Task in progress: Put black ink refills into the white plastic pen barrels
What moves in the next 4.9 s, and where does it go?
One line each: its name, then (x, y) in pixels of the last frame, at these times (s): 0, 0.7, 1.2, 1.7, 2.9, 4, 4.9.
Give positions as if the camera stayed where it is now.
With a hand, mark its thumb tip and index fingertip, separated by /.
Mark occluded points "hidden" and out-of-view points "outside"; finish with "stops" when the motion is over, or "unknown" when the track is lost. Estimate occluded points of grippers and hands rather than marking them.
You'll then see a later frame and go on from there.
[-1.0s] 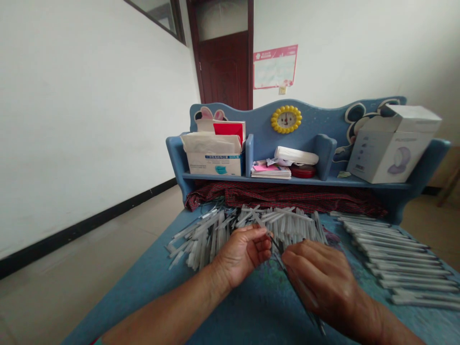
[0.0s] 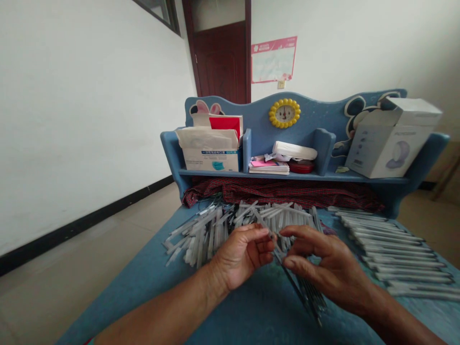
translucent white pen barrel: (264, 225) (238, 201) (222, 193) (218, 193) hidden (241, 209) (241, 209)
left hand: (269, 233)/(268, 231) (242, 207)/(245, 208) (233, 203)/(231, 200) (232, 207)/(231, 202) unknown
right hand: (289, 265)/(281, 236) (286, 250)/(282, 253) (269, 253)/(267, 260) (256, 225)/(255, 229) (250, 255)/(241, 261) (266, 233)/(265, 236) (265, 232)/(263, 235)

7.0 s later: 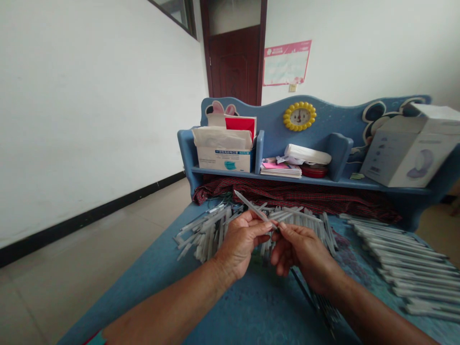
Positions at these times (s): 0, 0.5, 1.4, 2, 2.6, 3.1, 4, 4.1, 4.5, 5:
translucent white pen barrel: (254, 208) (253, 208) (254, 207) (255, 210) (254, 213) (257, 212) (297, 224) stops
left hand: (273, 225)/(270, 219) (272, 224)/(270, 220) (275, 225)/(271, 221) (258, 205)/(258, 209) (259, 216)/(265, 214) (265, 218)/(270, 217) (259, 220)/(256, 223) (260, 219)/(256, 222) (260, 217)/(256, 217) (256, 215)/(257, 219)
right hand: (280, 223)/(274, 239) (279, 225)/(276, 238) (279, 227)/(278, 240) (283, 224)/(279, 240) (284, 227)/(281, 245) (279, 225)/(276, 231) (320, 237)/(322, 251) (320, 237)/(322, 250) stops

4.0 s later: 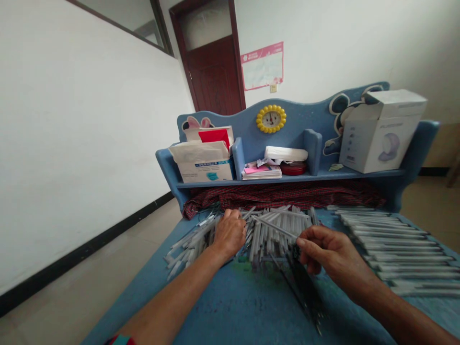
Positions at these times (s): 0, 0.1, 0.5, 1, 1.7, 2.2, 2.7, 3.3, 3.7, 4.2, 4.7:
translucent white pen barrel: (276, 228) (277, 228) (277, 228) (277, 229) (277, 231) (275, 235) (272, 240) (274, 243) (276, 243) (276, 238) (278, 241)
left hand: (246, 228)/(245, 231) (248, 226)/(245, 229) (248, 224)/(245, 224) (243, 223)/(245, 226) (250, 225)/(253, 225) (253, 219)/(254, 224) (258, 218)/(258, 226) (261, 222)/(261, 230) (264, 221)/(262, 232) (259, 215)/(256, 233) (264, 218)/(260, 233)
right hand: (296, 239)/(302, 251) (297, 238)/(301, 250) (296, 239)/(301, 251) (296, 240)/(299, 250) (298, 244)/(299, 249) (294, 248)/(298, 262) (286, 258)/(286, 268) (290, 260)/(293, 274) (291, 258)/(292, 269) (293, 259)/(292, 266) (294, 261)/(299, 273)

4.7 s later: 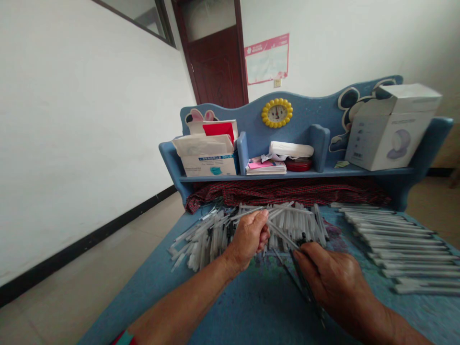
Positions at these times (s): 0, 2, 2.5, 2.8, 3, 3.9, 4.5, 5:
translucent white pen barrel: (283, 236) hidden (435, 298) stops
left hand: (269, 212)/(265, 228) (256, 215)/(250, 226) (247, 223)/(249, 226) (244, 227)/(249, 228) (244, 227)/(248, 230) (246, 231)/(247, 233) (247, 232)/(247, 234) (249, 223)/(251, 224)

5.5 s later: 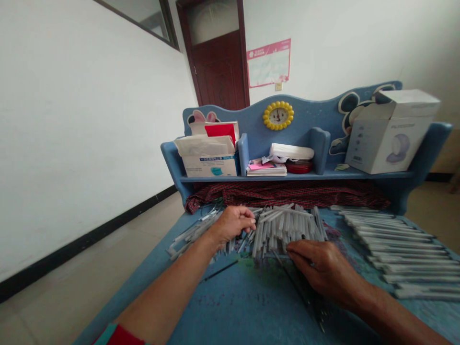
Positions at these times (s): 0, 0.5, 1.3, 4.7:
left hand: (254, 222)/(255, 222) (273, 237)/(274, 237) (292, 251)/(294, 250) (262, 252)/(264, 252)
right hand: (292, 254)/(287, 262) (292, 254)/(284, 254) (291, 254)/(297, 258) (297, 241)/(295, 246)

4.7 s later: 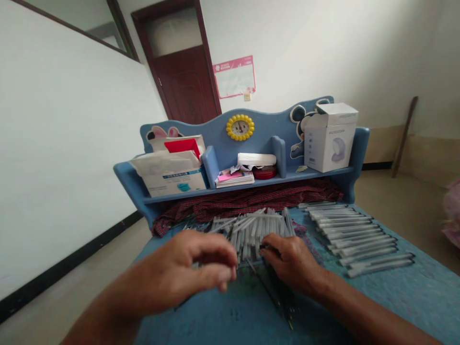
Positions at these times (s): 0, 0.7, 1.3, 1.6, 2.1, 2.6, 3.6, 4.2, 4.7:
translucent white pen barrel: hidden hidden hidden (249, 220) (246, 222) (210, 231) (204, 239) (202, 247) (195, 249)
left hand: (224, 271)/(228, 270) (217, 242)/(219, 245) (229, 233)/(229, 237) (241, 230)/(239, 231) (229, 236)/(235, 238) (207, 249)/(213, 237) (207, 264)/(211, 250) (217, 270)/(215, 264) (215, 267)/(211, 262)
right hand: (265, 250)/(265, 255) (269, 251)/(268, 255) (270, 252)/(270, 255) (270, 252)/(269, 255) (269, 254)/(268, 257) (268, 262)/(266, 265) (262, 274)/(253, 274) (252, 284)/(246, 282) (245, 283)/(237, 287)

